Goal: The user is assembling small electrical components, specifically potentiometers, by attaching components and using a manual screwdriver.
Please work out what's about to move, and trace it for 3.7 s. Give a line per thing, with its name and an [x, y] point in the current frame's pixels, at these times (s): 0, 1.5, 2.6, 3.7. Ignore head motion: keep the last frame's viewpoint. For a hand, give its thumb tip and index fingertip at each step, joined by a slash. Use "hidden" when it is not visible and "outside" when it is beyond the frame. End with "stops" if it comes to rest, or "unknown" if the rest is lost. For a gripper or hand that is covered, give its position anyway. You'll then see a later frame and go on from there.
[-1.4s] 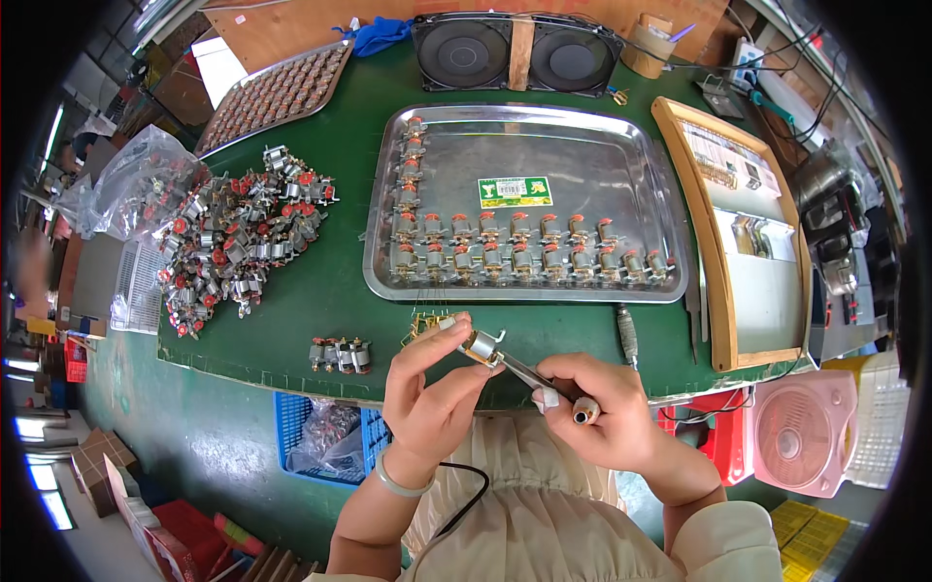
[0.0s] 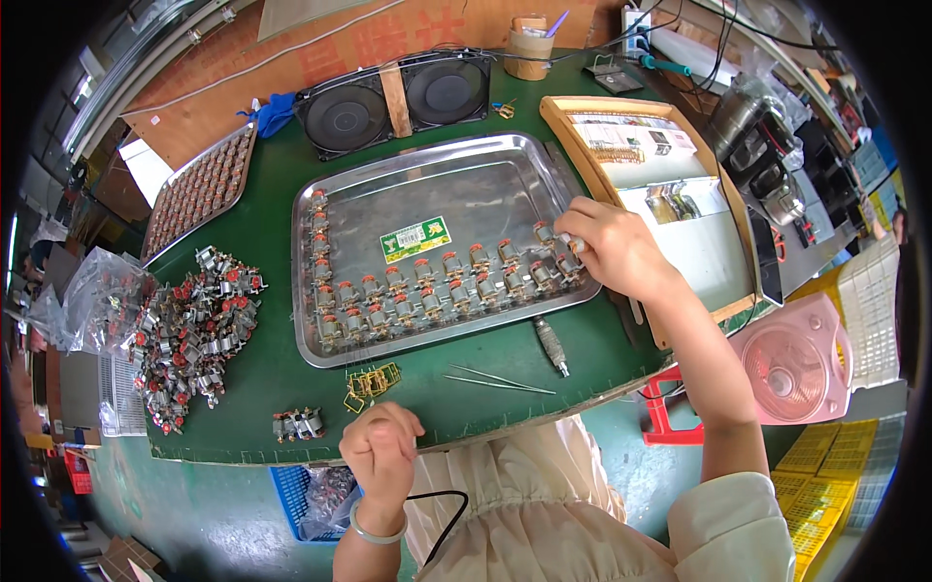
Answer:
metal potentiometer with red cap: [565, 242] [520, 250] stops
metal potentiometer with red cap: [313, 422] [308, 430] [334, 428] [288, 422]
orange-handled screwdriver: [577, 246] hidden [375, 449] [421, 395]
left hand: [380, 422]/[410, 445] [316, 437]/[298, 406] [352, 434]/[336, 413] [280, 429]/[284, 412]
right hand: [588, 239]/[566, 226] [335, 435]/[332, 411] [379, 423]/[349, 416] [425, 386]/[408, 370]

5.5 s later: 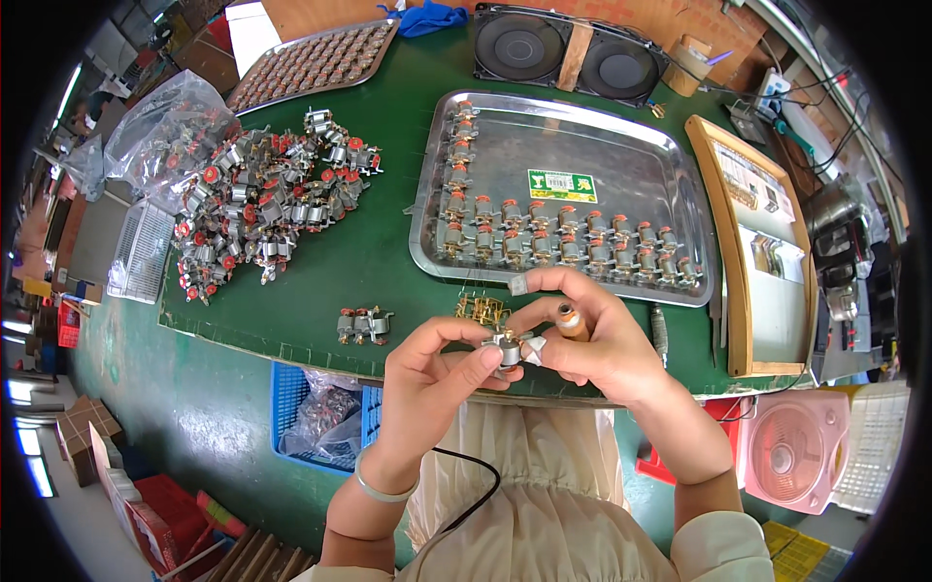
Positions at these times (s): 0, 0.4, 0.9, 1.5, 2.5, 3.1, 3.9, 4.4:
metal potentiometer with red cap: [505, 351] [506, 345] [512, 335] [496, 325] [482, 304] [481, 315] [481, 322] hidden
orange-handled screwdriver: [569, 323] [579, 322] [584, 320] [651, 366] [551, 359] [551, 361] [564, 367] [549, 368]
small brass bracket: [511, 338] [509, 332] [511, 324] [491, 309] [472, 292] [469, 304] [470, 308] hidden
left hand: [492, 355]/[490, 336] [496, 346]/[494, 329] [500, 347]/[497, 326] [486, 342]/[474, 294] [465, 313]/[465, 278] [467, 329]/[459, 287] [467, 342]/[453, 294] unknown
right hand: [540, 350]/[522, 283] [539, 346]/[530, 282] [536, 343]/[542, 276] [658, 341]/[628, 345] [546, 371]/[550, 331] [563, 379]/[552, 337] [587, 357]/[565, 346] [571, 346]/[542, 377]

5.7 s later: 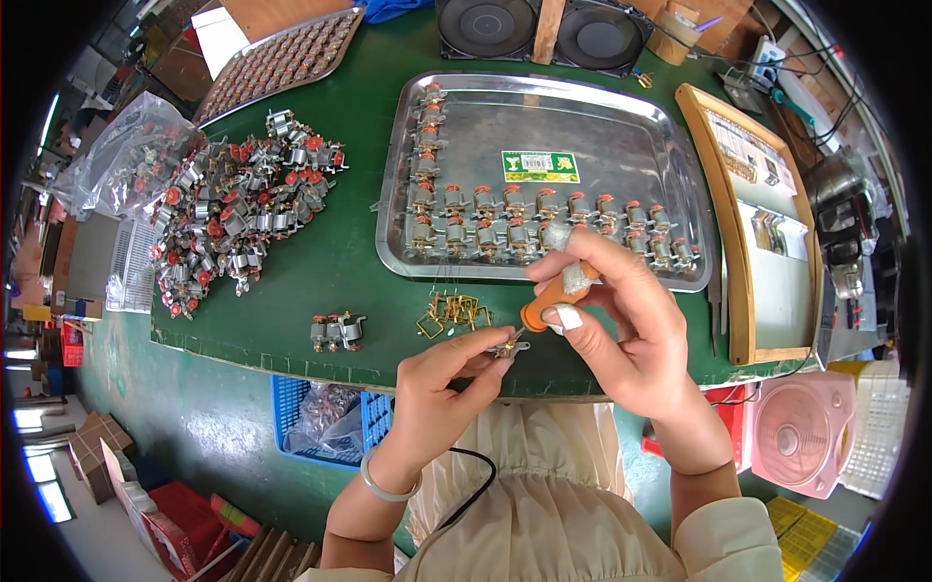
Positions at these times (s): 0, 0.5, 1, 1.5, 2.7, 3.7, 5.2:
metal potentiometer with red cap: [505, 349] [508, 348] [509, 344] [506, 340] [507, 342] [528, 349] hidden
orange-handled screwdriver: [553, 300] [544, 301] [541, 294] [528, 275] [547, 300] [612, 331] [553, 360]
left hand: [503, 366]/[504, 330] [505, 364]/[507, 332] [504, 362]/[507, 328] [504, 357]/[504, 324] [505, 360]/[504, 328] [495, 338]/[522, 311] unknown
right hand: [562, 317]/[568, 231] [571, 296]/[529, 234] [539, 296]/[534, 228] [532, 273]/[523, 205] [517, 282]/[563, 281] [566, 333]/[556, 316] [549, 365]/[556, 333]

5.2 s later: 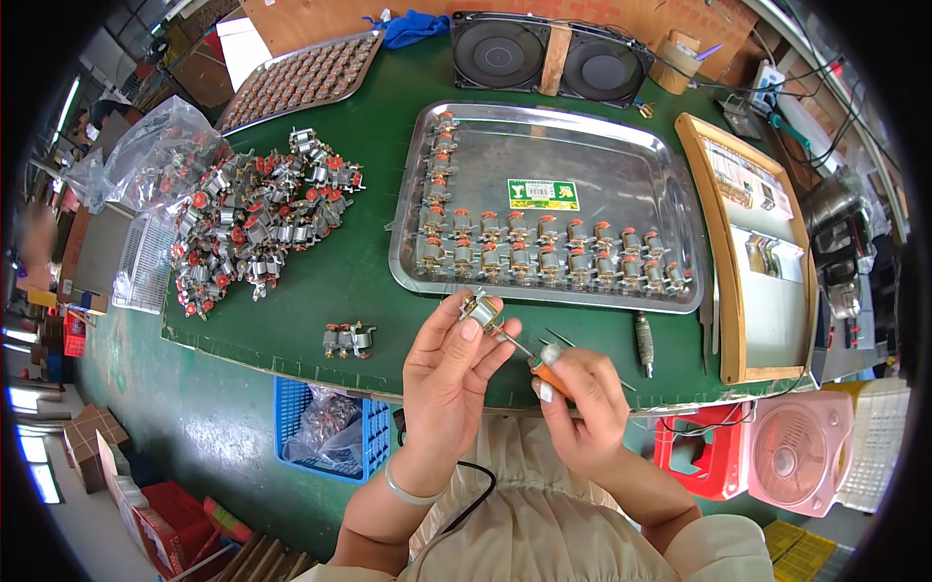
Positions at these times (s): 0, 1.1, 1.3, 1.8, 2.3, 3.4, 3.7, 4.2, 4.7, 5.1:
metal potentiometer with red cap: hidden [507, 355] [512, 347] [523, 352] [517, 349] [524, 347] [496, 338] [491, 335] [513, 336] [518, 345]
orange-handled screwdriver: [548, 374] [563, 363] [575, 373] [586, 359] [583, 373] [596, 367] [668, 362] [659, 358] [603, 405] [633, 383]
gray tape-wrapped tool: [644, 342] [644, 342] [644, 342] [644, 342] [644, 342] [644, 342] [644, 342] [644, 339] [569, 368] [574, 377]
small brass bracket: hidden [505, 343] [506, 341] [517, 345] [510, 343] [512, 341] [485, 329] [479, 323] [501, 327] [503, 335]
right hand: [544, 379]/[551, 348] [529, 370]/[510, 363] [524, 374]/[517, 352] [542, 371]/[529, 345] [534, 384]/[532, 349] [543, 378]/[538, 348] [631, 355]/[657, 327] [642, 360]/[665, 343] [563, 381]/[585, 360] [586, 386]/[584, 374]

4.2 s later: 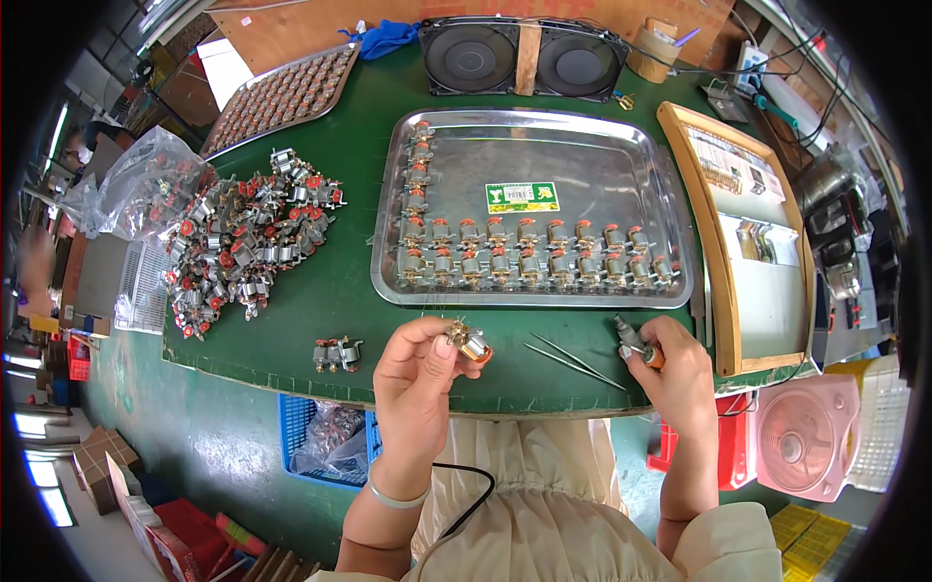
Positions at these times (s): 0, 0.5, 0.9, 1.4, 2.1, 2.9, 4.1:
metal potentiometer with red cap: [470, 343] [493, 345] [495, 354] [496, 351] [506, 356] [503, 355] [671, 243]
orange-handled screwdriver: [650, 355] [588, 407] [619, 383] [583, 379] [588, 428] [617, 400] [687, 255]
metal tweezers: [577, 362] [577, 362] [577, 362] [566, 357] [542, 383] [546, 395] [567, 381]
gray tape-wrapped tool: [631, 338] [548, 373] [555, 381] [595, 320] [603, 338] stops
small brass bracket: [457, 333] [479, 335] [481, 344] [481, 363] [502, 370] [501, 371] hidden
left hand: [442, 343]/[452, 324] [466, 341]/[476, 324] [467, 347]/[477, 328] [462, 360]/[472, 345] [486, 370]/[486, 356] [501, 383]/[486, 355] [435, 364]/[423, 338]
right hand: [632, 358]/[655, 339] [548, 385]/[567, 364] [570, 389]/[569, 377] [584, 372]/[588, 354] [562, 400]/[556, 375] [568, 415]/[549, 401] [692, 257]/[682, 241]

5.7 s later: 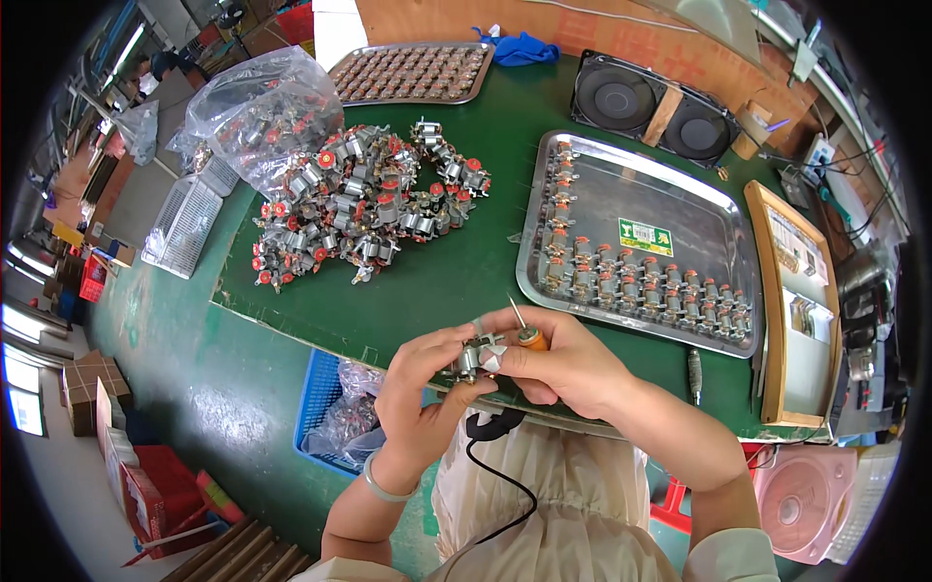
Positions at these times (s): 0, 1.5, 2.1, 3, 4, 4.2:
metal potentiometer with red cap: [479, 356] [551, 364] [576, 360] [574, 354] [599, 373] [598, 373]
orange-handled screwdriver: [532, 339] [602, 390] [627, 373] [709, 385] [648, 388] [645, 391]
left hand: [489, 379]/[455, 337] [549, 381]/[550, 341] [557, 366]/[566, 341] [558, 351]/[559, 338] [587, 377]/[589, 363] [585, 378]/[587, 364]
right hand: [493, 363]/[482, 334] [579, 377]/[582, 353] [590, 384]/[599, 364] [695, 381]/[713, 366] [612, 382]/[601, 379] [609, 386]/[598, 376]

